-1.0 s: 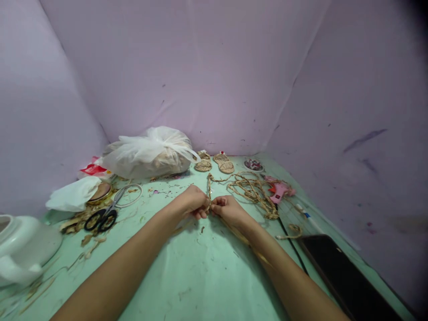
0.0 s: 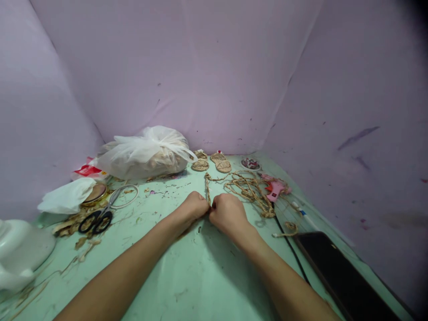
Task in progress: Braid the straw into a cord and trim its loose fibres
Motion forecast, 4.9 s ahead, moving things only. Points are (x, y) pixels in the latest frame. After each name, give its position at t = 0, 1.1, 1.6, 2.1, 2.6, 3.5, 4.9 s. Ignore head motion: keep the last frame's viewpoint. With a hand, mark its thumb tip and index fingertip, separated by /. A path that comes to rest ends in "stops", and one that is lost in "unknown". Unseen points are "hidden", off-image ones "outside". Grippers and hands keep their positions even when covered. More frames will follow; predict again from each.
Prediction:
left hand: (207, 213)/(204, 209) (204, 210)/(199, 208) (200, 213)/(201, 212) (218, 226)/(218, 223) (208, 207)/(209, 212) (207, 213)/(205, 212) (212, 229)/(216, 225)
right hand: (216, 211)/(214, 210) (208, 210)/(208, 213) (209, 211)/(209, 213) (210, 210)/(210, 209) (207, 207)/(210, 211) (210, 224)/(207, 219) (211, 211)/(209, 209)

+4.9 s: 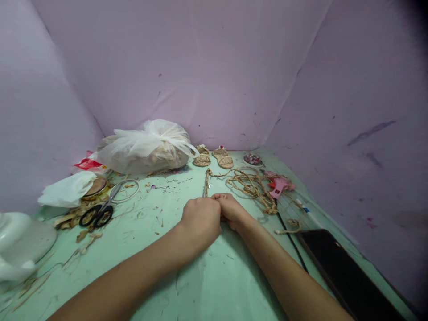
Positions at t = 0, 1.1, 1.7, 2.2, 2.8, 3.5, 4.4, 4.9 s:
left hand: (213, 224)/(218, 221) (208, 213)/(207, 215) (205, 213)/(203, 214) (205, 212)/(202, 215) (212, 229)/(214, 225) (207, 212)/(211, 216) (208, 212)/(204, 212) (207, 214)/(205, 212)
right hand: (213, 207)/(210, 205) (217, 215)/(214, 213) (212, 232)/(217, 235) (207, 208)/(210, 212) (211, 214)/(212, 212) (210, 213)/(210, 212) (212, 213)/(211, 211) (214, 215)/(212, 211)

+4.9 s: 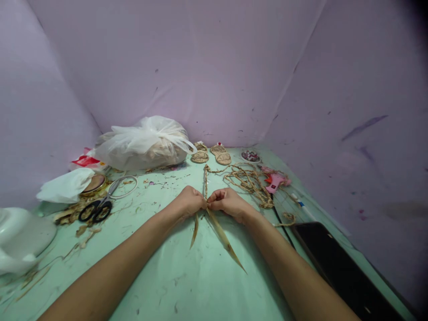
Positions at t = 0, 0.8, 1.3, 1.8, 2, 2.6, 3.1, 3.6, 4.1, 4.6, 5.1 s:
right hand: (211, 209)/(209, 206) (213, 207)/(211, 206) (210, 206)/(210, 204) (211, 214)/(210, 205) (216, 220)/(212, 208) (278, 303)/(253, 282) (209, 210)/(206, 209) (213, 213)/(210, 215) (208, 225)/(205, 222) (209, 209)/(205, 209) (207, 205)/(210, 210)

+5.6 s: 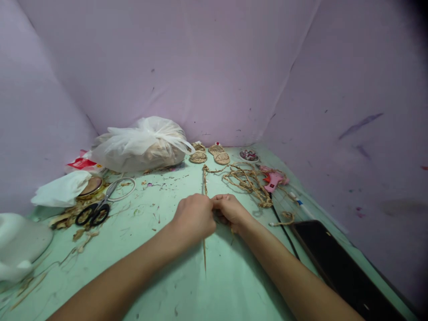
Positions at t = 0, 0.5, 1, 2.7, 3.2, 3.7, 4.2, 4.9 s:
left hand: (208, 217)/(207, 218) (201, 200)/(205, 200) (204, 212)/(203, 211) (213, 230)/(215, 227) (208, 210)/(210, 216) (208, 214)/(205, 215) (206, 214)/(203, 214) (200, 219)/(199, 221)
right hand: (209, 207)/(212, 208) (209, 206)/(211, 209) (214, 209)/(210, 212) (207, 209)/(210, 210) (209, 212)/(208, 213) (218, 217)/(213, 218) (221, 204)/(219, 205) (207, 214)/(209, 215)

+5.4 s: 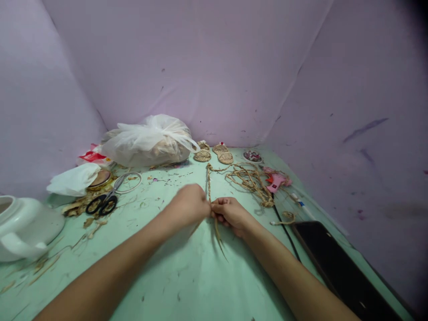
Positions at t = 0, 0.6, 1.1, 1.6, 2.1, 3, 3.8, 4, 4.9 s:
left hand: (208, 211)/(206, 215) (208, 214)/(206, 215) (208, 214)/(204, 214) (207, 210)/(201, 210) (203, 212)/(200, 214) (204, 203)/(205, 209) (205, 215)/(202, 217) stops
right hand: (211, 210)/(214, 213) (214, 213)/(210, 215) (212, 224)/(208, 225) (216, 205)/(212, 209) (207, 211)/(205, 215) (208, 212)/(209, 214) (213, 218)/(211, 222) (214, 224)/(211, 228) (208, 213)/(206, 215)

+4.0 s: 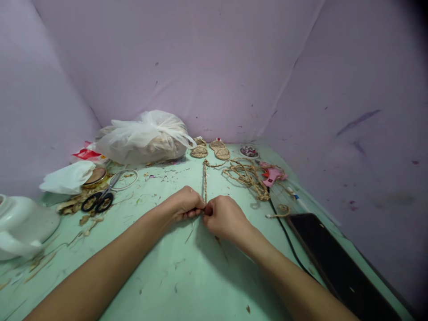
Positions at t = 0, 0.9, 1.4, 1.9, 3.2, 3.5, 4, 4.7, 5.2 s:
left hand: (203, 209)/(199, 212) (202, 208)/(195, 210) (197, 212)/(197, 214) (208, 229)/(211, 227) (203, 213)/(204, 213) (204, 213)/(203, 213) (204, 210)/(204, 210) (203, 213)/(202, 214) (202, 214)/(202, 217)
right hand: (210, 218)/(207, 222) (204, 207)/(202, 209) (205, 210)/(207, 211) (206, 209)/(208, 210) (215, 214)/(214, 219) (209, 223)/(206, 224) (225, 188)/(222, 187) (210, 210)/(210, 216) (208, 212)/(210, 213)

